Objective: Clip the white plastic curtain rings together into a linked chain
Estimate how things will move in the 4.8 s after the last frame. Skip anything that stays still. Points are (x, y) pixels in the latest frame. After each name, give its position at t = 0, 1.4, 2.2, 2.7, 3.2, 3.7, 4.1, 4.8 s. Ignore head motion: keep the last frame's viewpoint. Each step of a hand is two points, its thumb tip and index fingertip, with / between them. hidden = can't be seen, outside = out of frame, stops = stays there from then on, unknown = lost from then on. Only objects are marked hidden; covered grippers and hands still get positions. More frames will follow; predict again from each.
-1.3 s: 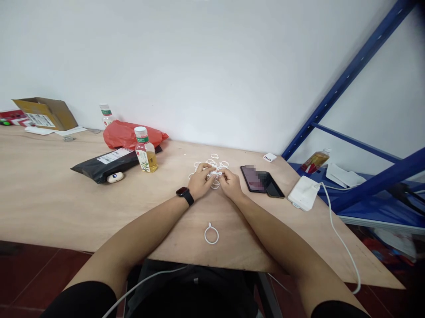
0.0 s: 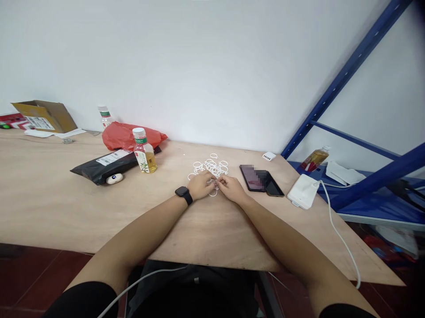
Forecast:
white plastic curtain ring: (213, 190) (215, 183) (218, 182) hidden hidden hidden hidden hidden
left hand: (214, 182)/(216, 181) (215, 178)/(217, 179) (218, 179)/(219, 181) (205, 169)/(203, 163) (211, 185)/(206, 168) (204, 176)/(199, 163) (209, 177)/(210, 173) (214, 178)/(214, 176)
right hand: (217, 182)/(217, 184) (219, 180)/(217, 184) (223, 181)/(218, 184) (217, 179)/(219, 165) (212, 183)/(217, 166) (216, 180)/(216, 173) (221, 179)/(217, 176) (216, 178)/(214, 178)

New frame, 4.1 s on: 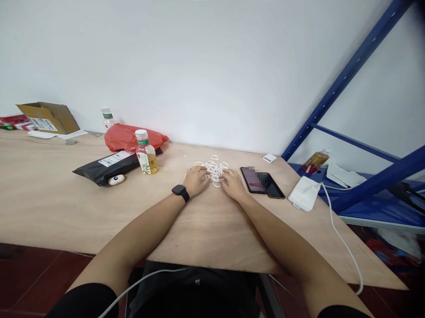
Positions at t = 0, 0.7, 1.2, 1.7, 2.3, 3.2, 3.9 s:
white plastic curtain ring: hidden (217, 184) (216, 183) (215, 184) (205, 193) (205, 203) (205, 203)
left hand: (210, 178)/(211, 174) (215, 179)/(215, 178) (214, 180)/(216, 180) (215, 182)/(216, 183) (202, 172)/(204, 171) (198, 172)/(199, 171) (216, 182)/(221, 175)
right hand: (222, 180)/(218, 178) (218, 180)/(215, 179) (219, 180)/(216, 180) (219, 182)/(216, 183) (211, 194)/(210, 196) (215, 187)/(210, 188) (218, 179)/(217, 178)

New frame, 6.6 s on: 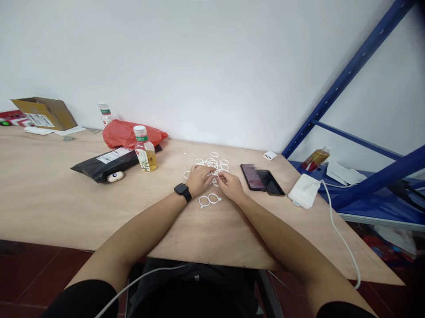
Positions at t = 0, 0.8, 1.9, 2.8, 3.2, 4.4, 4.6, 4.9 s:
white plastic curtain ring: hidden (218, 180) (218, 179) (217, 181) (218, 182) (213, 210) stops
left hand: (215, 175)/(216, 172) (207, 171)/(208, 170) (214, 175)/(216, 175) (217, 175)/(219, 175) (216, 175)/(219, 177) (206, 172)/(206, 171) (214, 180)/(212, 180) (215, 179)/(213, 180)
right hand: (218, 178)/(216, 177) (223, 179)/(218, 177) (221, 173)/(220, 167) (220, 176)/(216, 174) (221, 175)/(217, 176) (217, 179)/(214, 174) stops

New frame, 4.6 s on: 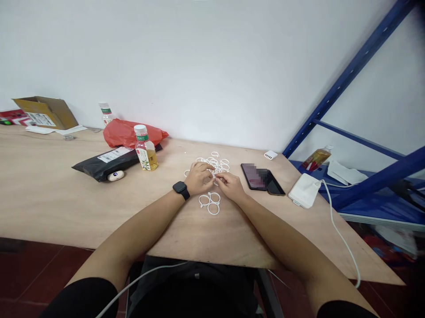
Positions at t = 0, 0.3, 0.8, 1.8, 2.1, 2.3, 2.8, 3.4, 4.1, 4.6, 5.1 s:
white plastic curtain ring: (216, 181) (216, 182) (215, 182) (216, 182) (210, 188) (218, 196) stops
white plastic curtain ring: hidden hidden hidden hidden hidden hidden (213, 178) (216, 181) (205, 188) stops
left hand: (214, 179)/(212, 179) (215, 179)/(214, 180) (214, 179)/(215, 179) (213, 178)/(213, 179) (195, 165)/(198, 163) (193, 171)/(192, 167) (211, 173)/(212, 174) (216, 177)/(217, 177) (212, 179)/(206, 184) (213, 179)/(215, 174) (214, 178)/(216, 171)
right hand: (216, 178)/(214, 176) (217, 178)/(214, 176) (218, 178)/(214, 177) (218, 177)/(215, 177) (213, 185)/(208, 183) (213, 185)/(207, 184) (217, 176)/(214, 171) (218, 177)/(216, 176) (227, 178)/(220, 174) (222, 175)/(219, 174) (218, 177)/(215, 174)

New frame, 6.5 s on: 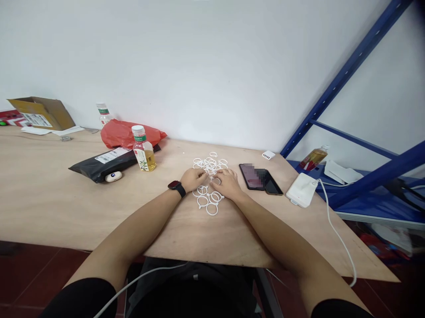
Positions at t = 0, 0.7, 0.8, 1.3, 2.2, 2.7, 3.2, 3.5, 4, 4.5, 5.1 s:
white plastic curtain ring: (216, 180) (211, 179) (211, 179) (210, 186) (207, 192) (207, 192) (207, 192) (207, 192) (207, 192) hidden hidden
white plastic curtain ring: hidden hidden hidden hidden (232, 187) (214, 180) (214, 178) (213, 179) (213, 180) (212, 187) (213, 186)
white plastic curtain ring: hidden hidden hidden hidden hidden hidden hidden hidden hidden (234, 187) (216, 177)
left hand: (208, 174)/(204, 181) (212, 179)/(212, 179) (212, 179)/(212, 178) (210, 173)/(209, 175) (211, 180)/(212, 180) (213, 177)/(215, 176) (213, 177)/(215, 177) (212, 178)/(215, 177) (212, 178)/(213, 179) (212, 178)/(217, 177) (214, 179)/(216, 175)
right hand: (212, 182)/(213, 178) (213, 178)/(210, 178) (214, 178)/(211, 178) (212, 181)/(210, 181) (228, 171)/(226, 172) (217, 175)/(214, 174) (215, 176)/(213, 176) (214, 177)/(213, 179) (215, 178)/(213, 180) (235, 183)/(232, 182) (219, 175)/(216, 175)

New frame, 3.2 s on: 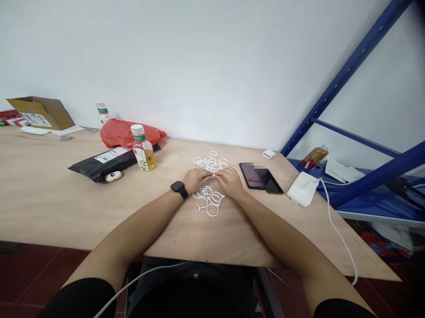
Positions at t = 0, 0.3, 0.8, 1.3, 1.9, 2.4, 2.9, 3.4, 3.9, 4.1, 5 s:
white plastic curtain ring: (214, 178) (213, 179) (213, 180) (211, 186) (213, 186) (213, 186) (213, 186) (213, 186) (213, 186) hidden hidden
white plastic curtain ring: hidden hidden hidden (234, 186) (216, 177) (214, 174) (215, 175) (215, 175) hidden hidden hidden
left hand: (213, 177)/(215, 176) (212, 177)/(215, 177) (211, 178)/(213, 178) (212, 177)/(217, 177) (214, 178)/(216, 175) (214, 177)/(213, 175) (214, 177)/(214, 176) (214, 176)/(214, 176) (199, 170)/(200, 169) (203, 176)/(204, 174) (214, 180)/(215, 180)
right hand: (215, 175)/(213, 175) (214, 177)/(213, 178) (215, 177)/(213, 179) (235, 182)/(232, 181) (218, 175)/(216, 174) (216, 178)/(213, 175) (217, 175)/(215, 175) (217, 176)/(215, 177) (217, 180)/(214, 180) (216, 184)/(212, 185) (221, 172)/(219, 171)

